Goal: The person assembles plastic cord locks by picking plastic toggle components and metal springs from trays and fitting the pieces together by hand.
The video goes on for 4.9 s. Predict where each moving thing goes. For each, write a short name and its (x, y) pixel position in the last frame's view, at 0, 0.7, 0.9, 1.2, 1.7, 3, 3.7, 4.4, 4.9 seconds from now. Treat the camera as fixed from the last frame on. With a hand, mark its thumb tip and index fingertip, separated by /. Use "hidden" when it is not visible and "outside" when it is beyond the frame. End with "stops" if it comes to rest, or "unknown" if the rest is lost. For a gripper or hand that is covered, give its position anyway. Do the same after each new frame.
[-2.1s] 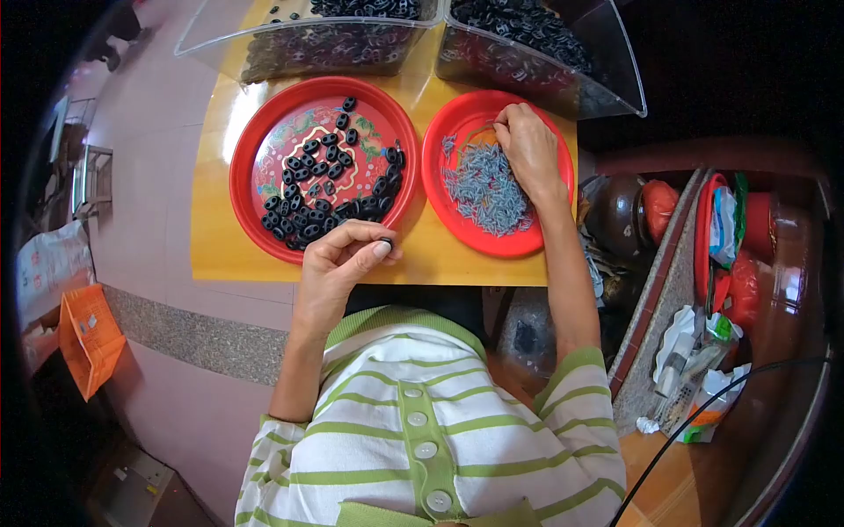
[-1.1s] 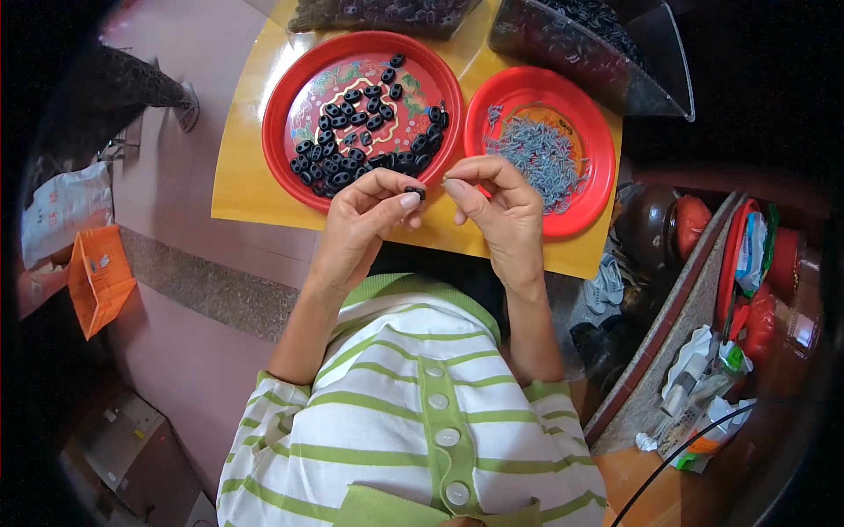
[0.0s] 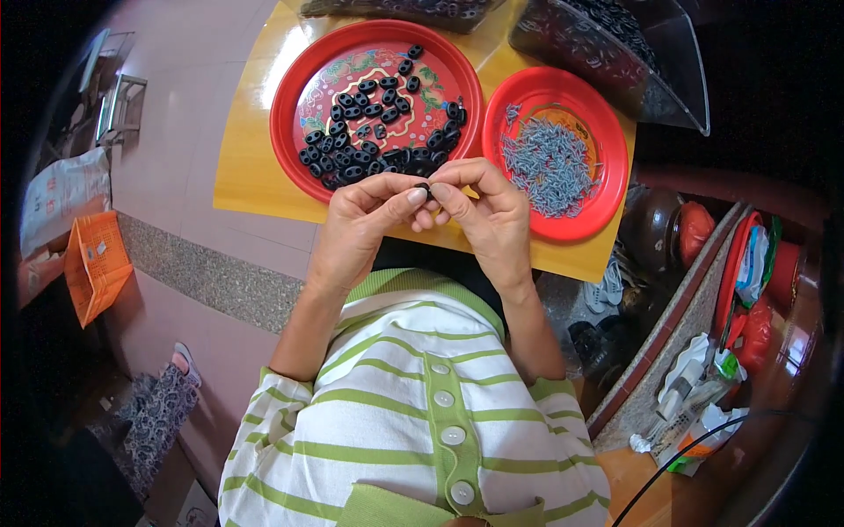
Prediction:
black cord lock plunger: (422, 191) (422, 184) (416, 183) (392, 174) (396, 173) (373, 175) (388, 161) (400, 162) (402, 163)
black oval cord lock housing: (402, 104) (402, 104) (402, 104) (402, 104) (401, 103) (405, 121) (414, 150) (420, 163) (417, 166)
left hand: (416, 192)/(429, 184) (418, 185)/(429, 183) (409, 185)/(420, 182) (385, 175)/(400, 172) (387, 176)/(403, 170) (366, 180)/(381, 171) (379, 166)/(393, 152) (392, 166)/(403, 162) (394, 170)/(405, 164)
right hand: (442, 189)/(440, 181) (443, 184)/(439, 179) (440, 180)/(432, 169) (446, 135)/(445, 127) (411, 104)/(416, 94) (409, 130)/(415, 117) (429, 152)/(428, 137) (437, 155)/(430, 138) (435, 160)/(428, 142)

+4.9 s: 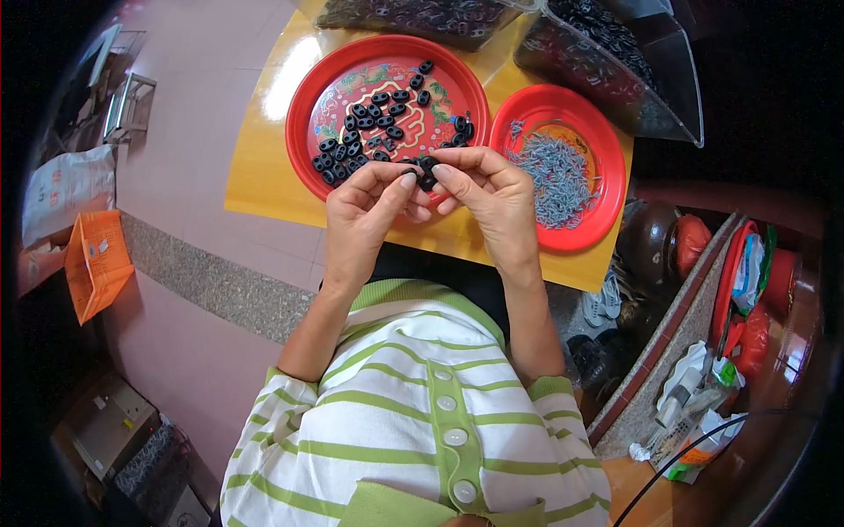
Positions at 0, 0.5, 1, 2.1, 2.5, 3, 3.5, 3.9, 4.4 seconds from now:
black cord lock plunger: (413, 173) (418, 173) (420, 175) (425, 180) (417, 184) (426, 189) (434, 191) (434, 208) (433, 182)
black oval cord lock housing: (427, 175) (429, 174) (426, 175) (429, 179) (421, 183) (430, 189) (437, 190) (438, 207) (435, 179)
left hand: (405, 179)/(415, 173) (410, 179)/(420, 174) (414, 180)/(426, 176) (412, 186)/(422, 174) (408, 189)/(420, 184) (412, 186)/(419, 193) (418, 198)/(426, 175) (420, 213)/(428, 200) (419, 189)/(424, 168)
right hand: (444, 170)/(438, 154) (444, 173)/(438, 161) (441, 179)/(436, 169) (442, 184)/(438, 173) (431, 194)/(431, 177) (430, 208)/(438, 181) (436, 209)/(446, 188) (433, 225)/(442, 206) (433, 199)/(444, 174)

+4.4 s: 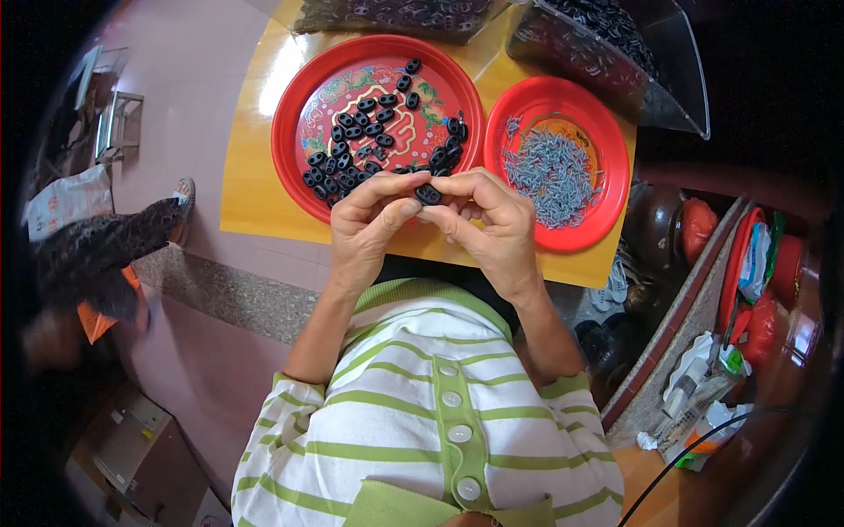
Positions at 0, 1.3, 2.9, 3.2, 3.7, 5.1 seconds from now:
black cord lock plunger: (427, 195) (489, 172) (644, 67) hidden hidden hidden
black oval cord lock housing: (429, 195) (491, 172) (644, 67) hidden hidden hidden
black cord lock plunger: (380, 153) (380, 153) (380, 153) (380, 153) hidden (440, 187)
left hand: (413, 203)/(417, 181) (466, 182)/(470, 167) (336, 157)/(344, 158) (370, 158)/(367, 146) (383, 157)/(375, 146) (427, 188)/(444, 178)
right hand: (429, 214)/(439, 187) (502, 177)/(499, 175) (651, 83)/(651, 73) (666, 81)/(663, 69) (575, 122)/(579, 118) (464, 178)/(460, 165)

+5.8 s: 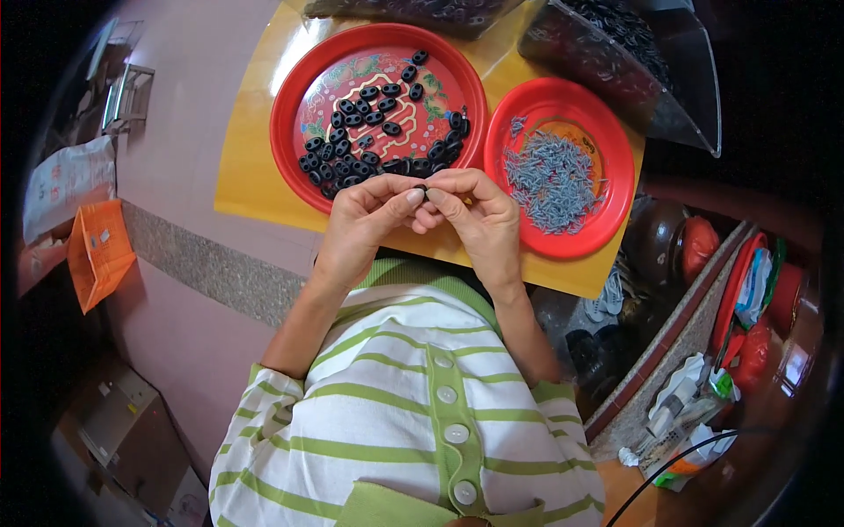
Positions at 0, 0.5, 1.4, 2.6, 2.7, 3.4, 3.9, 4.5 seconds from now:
black cord lock plunger: (421, 192) (399, 187) (392, 160) (413, 157) (414, 158) (407, 163) stops
black oval cord lock housing: (392, 129) (393, 131) (425, 131) (439, 156) (439, 155) (427, 160) stops
left hand: (415, 193)/(427, 187) (389, 187)/(405, 181) (381, 163)/(397, 153) (403, 160)/(419, 151) (403, 159)/(418, 150) (403, 166)/(412, 160) stops
right hand: (439, 192)/(436, 187) (409, 139)/(413, 125) (439, 126)/(428, 118) (452, 162)/(446, 142) (452, 160)/(444, 142) (440, 162)/(433, 149) stops

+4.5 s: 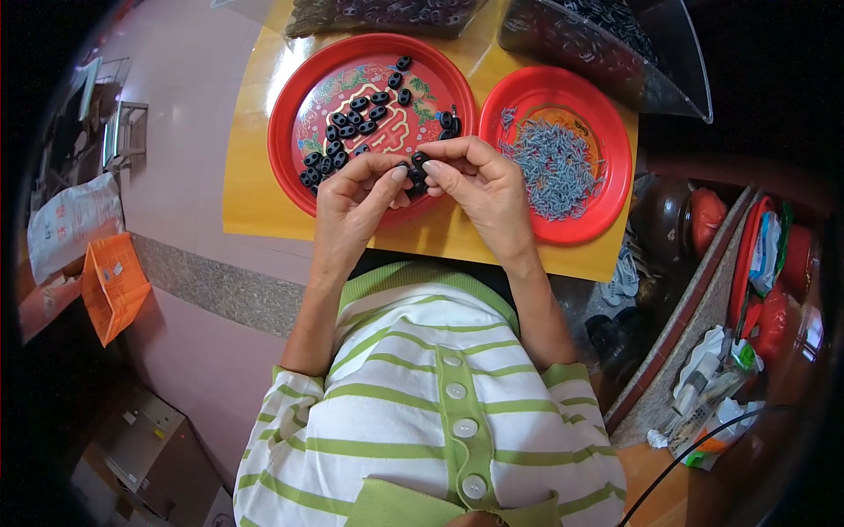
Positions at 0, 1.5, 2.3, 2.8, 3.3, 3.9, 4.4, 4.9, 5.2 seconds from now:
black cord lock plunger: (405, 167) (420, 161) (420, 162) (424, 171) (427, 183) (426, 171) hidden hidden hidden
black oval cord lock housing: (419, 162) (424, 160) (423, 162) (425, 172) (428, 183) (428, 171) hidden hidden hidden
left hand: (399, 171)/(405, 164) (405, 162)/(419, 158) (403, 163)/(413, 159) (410, 177)/(416, 157) (416, 190)/(416, 172) (404, 182)/(408, 155) (343, 164)/(339, 156) (358, 154)/(353, 147) (385, 167)/(379, 159)
right hand: (433, 167)/(426, 151) (437, 159)/(432, 146) (423, 180)/(435, 153) (424, 189)/(440, 168) (426, 200)/(439, 176) (429, 186)/(435, 170) (666, 65)/(670, 57) (573, 110)/(577, 106) (545, 145)/(554, 126)

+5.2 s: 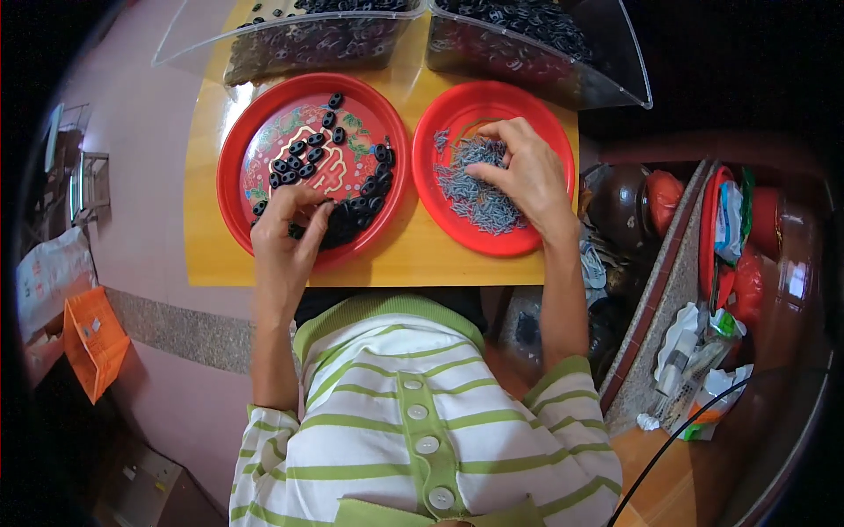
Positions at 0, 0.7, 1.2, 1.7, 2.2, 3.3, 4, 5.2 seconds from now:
black cord lock plunger: (327, 203) (381, 237) (379, 232) (377, 231) (404, 227) (368, 207) (359, 209) (362, 214)
small metal spring: hidden hidden hidden hidden hidden (398, 209) (379, 209) (371, 214)
left hand: (326, 207)/(320, 201) (380, 241)/(374, 233) (377, 238)/(371, 232) (375, 240)/(369, 234) (401, 234)/(397, 219) (360, 219)/(372, 205) (353, 212)/(358, 201) (354, 219)/(363, 209)
right hand: (482, 160)/(489, 140) (506, 135)/(499, 119) (477, 125)/(478, 118) (456, 126)/(462, 120) (415, 232)/(412, 227) (409, 212)/(411, 203) (395, 213)/(398, 204) (382, 218)/(387, 208)

